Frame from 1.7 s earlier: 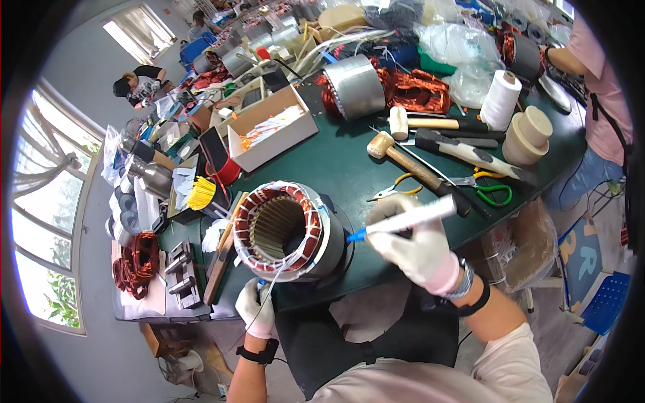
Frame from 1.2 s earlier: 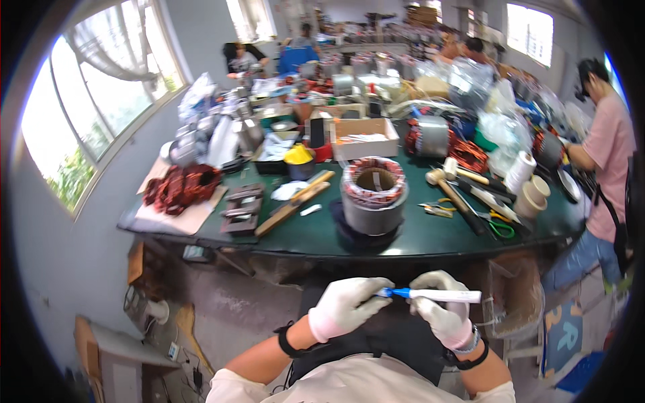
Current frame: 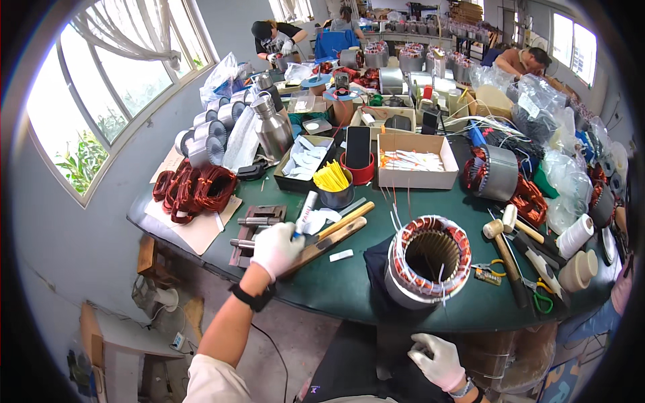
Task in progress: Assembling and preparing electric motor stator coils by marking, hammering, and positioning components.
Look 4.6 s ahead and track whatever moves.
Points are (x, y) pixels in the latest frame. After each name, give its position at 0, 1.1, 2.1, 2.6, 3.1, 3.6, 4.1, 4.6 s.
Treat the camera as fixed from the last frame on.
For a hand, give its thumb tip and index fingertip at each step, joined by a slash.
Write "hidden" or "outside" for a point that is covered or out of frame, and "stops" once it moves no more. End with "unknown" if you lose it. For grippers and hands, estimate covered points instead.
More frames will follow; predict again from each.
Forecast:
wound stator with white lacing: (427, 262) (424, 274) (435, 282) (323, 261) (163, 270) (143, 234) (143, 213) (147, 218)
left hand: (302, 239)/(292, 240) (372, 290)/(374, 289) (384, 295)/(388, 298) (291, 281)/(304, 285) (164, 293)/(171, 293) (145, 258)/(147, 256) (150, 217)/(153, 216) (161, 191)/(164, 184)
right hand: (411, 355)/(416, 338) (449, 263)/(467, 253) (456, 272)/(467, 266) (341, 241)/(355, 230) (167, 256)/(176, 245) (146, 224)/(153, 218) (152, 212)/(158, 209) (154, 214)/(160, 211)

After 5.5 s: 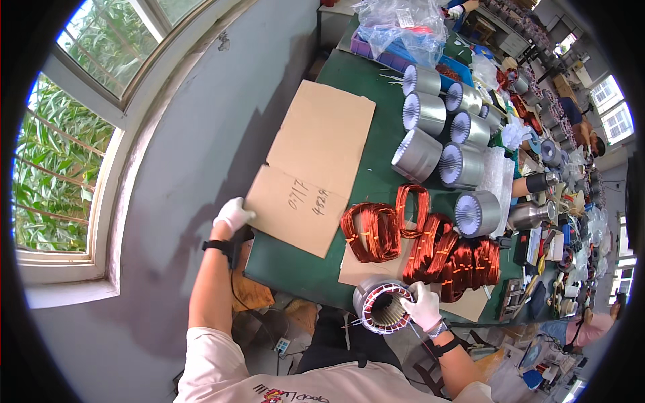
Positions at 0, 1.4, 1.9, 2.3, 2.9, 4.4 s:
wound stator with white lacing: (383, 305) (385, 305) (384, 304) (387, 307) (276, 265) (283, 264)
cardboard sheet with handwritten numbers: (312, 166) (304, 188) (310, 175) stops
left hand: (250, 216)/(243, 204) (306, 271)/(295, 239) (352, 287)/(352, 285) (354, 282)/(358, 287) (266, 269)/(275, 266) (423, 320)/(423, 320)
right hand: (401, 298)/(410, 291) (405, 298)/(414, 291) (402, 302)/(418, 294) (410, 303)/(421, 297) (287, 241)/(293, 226) (452, 376)/(450, 375)

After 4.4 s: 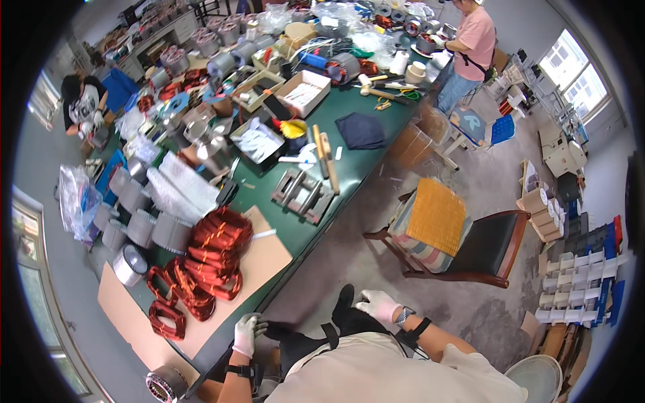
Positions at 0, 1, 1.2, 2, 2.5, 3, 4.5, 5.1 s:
bunch of white insulation papers: (307, 155) (307, 155) (305, 154) (304, 159) (304, 164) (275, 142) hidden hidden
wood-handled hammer and wooden stick: (326, 158) (326, 158) (326, 158) (326, 158) (326, 158) (326, 158) (334, 153) (246, 223)
small white strip: (339, 153) (339, 153) (339, 153) (339, 153) (339, 153) hidden hidden (329, 171)
metal roller stand: (301, 195) (301, 195) (280, 195) (282, 207) stops
left hand: (254, 317)/(259, 314) (313, 223)/(298, 207) (310, 206)/(295, 193) (316, 179)/(301, 169) (316, 180)/(304, 175) (304, 179)/(284, 174) (344, 169)/(332, 166) (271, 238)/(254, 236)
right hand: (356, 305)/(361, 301) (319, 173)/(319, 169) (308, 176)/(310, 176) (316, 167)/(310, 166) (310, 172)/(308, 170) (278, 152)/(274, 141) (354, 163)/(345, 159) (339, 167)/(336, 163)

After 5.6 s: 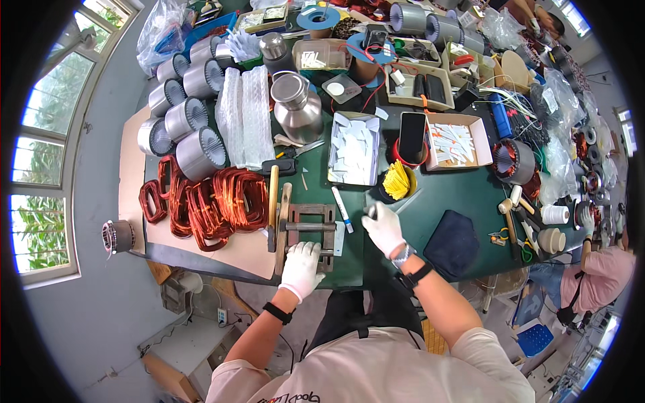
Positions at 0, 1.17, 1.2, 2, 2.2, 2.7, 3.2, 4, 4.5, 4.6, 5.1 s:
metal roller stand: (310, 237) (303, 250) (311, 251) (411, 245) (421, 243) (439, 237) stops
dark navy cloth: (451, 243) (451, 243) (451, 243) (459, 249) (488, 236) (385, 219) (338, 220) (274, 180) (254, 139) stops
white bubble wrap: (244, 118) (244, 118) (244, 118) (244, 118) (244, 118) (244, 118) (236, 122) (163, 206) (271, 329) (277, 332) (239, 326)
left hand: (321, 271)/(318, 245) (330, 287)/(320, 269) (332, 291)/(321, 274) (411, 280)/(410, 263) (422, 275)/(425, 259) (333, 244)/(324, 234) (257, 173)/(243, 169) (182, 244)/(174, 236) (293, 344)/(287, 344) (299, 342)/(294, 343) (258, 336)/(255, 336)
right hand: (365, 217)/(373, 215) (382, 257)/(385, 246) (393, 263)/(395, 252) (467, 250)/(463, 245) (500, 245)/(499, 237) (414, 224)/(410, 210) (371, 224)/(370, 212) (302, 176)/(303, 166) (284, 139)/(289, 143) (288, 145)/(291, 143) (281, 305)/(278, 297)

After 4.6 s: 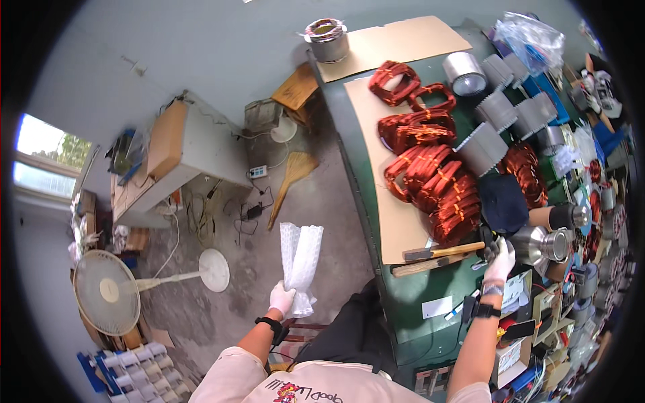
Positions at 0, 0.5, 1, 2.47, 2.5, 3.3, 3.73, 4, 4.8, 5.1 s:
metal roller stand: (432, 381) (432, 381) (432, 381) (432, 381) (432, 381) (432, 381) (432, 381) (432, 381) (446, 367) (447, 365)
white bubble wrap: (299, 267) (288, 221) (312, 183) (431, 247) (424, 246) hidden hidden hidden hidden hidden
left hand: (293, 289)/(287, 282) (283, 244)/(278, 238) (291, 206)/(293, 200) (317, 265)/(321, 262) (316, 265)/(320, 261) (319, 269)/(319, 265) (405, 294)/(420, 286) (441, 284)/(452, 272) (420, 347)/(431, 340) (427, 373)/(445, 366)
right hand: (503, 237)/(502, 236) (362, 286)/(366, 277) (319, 227)/(332, 220) (415, 261)/(429, 255) (412, 261)/(425, 254) (304, 297)/(312, 294) (359, 342)/(367, 338) (402, 383)/(417, 381) (421, 386)/(440, 382) outside

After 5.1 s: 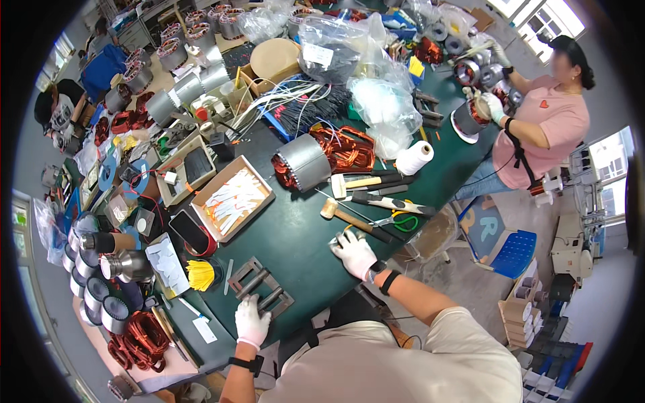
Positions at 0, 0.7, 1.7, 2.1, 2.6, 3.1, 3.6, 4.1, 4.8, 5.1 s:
metal roller stand: (260, 288) (280, 274) (280, 276) stops
wooden mallet and black taped tool: (369, 213) (369, 213) (324, 231) (237, 276) (213, 328) (225, 325) (210, 327) (169, 304) (176, 319) (176, 319)
left hand: (268, 313)/(255, 296) (303, 294)/(288, 276) (305, 290)/(293, 280) (259, 277)/(263, 277) (236, 337)/(217, 329) (243, 333)/(233, 331) (227, 330)/(214, 325) (178, 307)/(159, 300) (230, 327)/(218, 316) (255, 294)/(246, 284)
right hand: (343, 253)/(336, 246) (394, 213)/(395, 207) (344, 241)/(344, 230) (283, 300)/(279, 283) (348, 260)/(350, 251) (326, 200)/(326, 171) (350, 284)/(349, 276) (349, 290)/(350, 281) (353, 275)/(355, 269) (359, 242)/(360, 236)

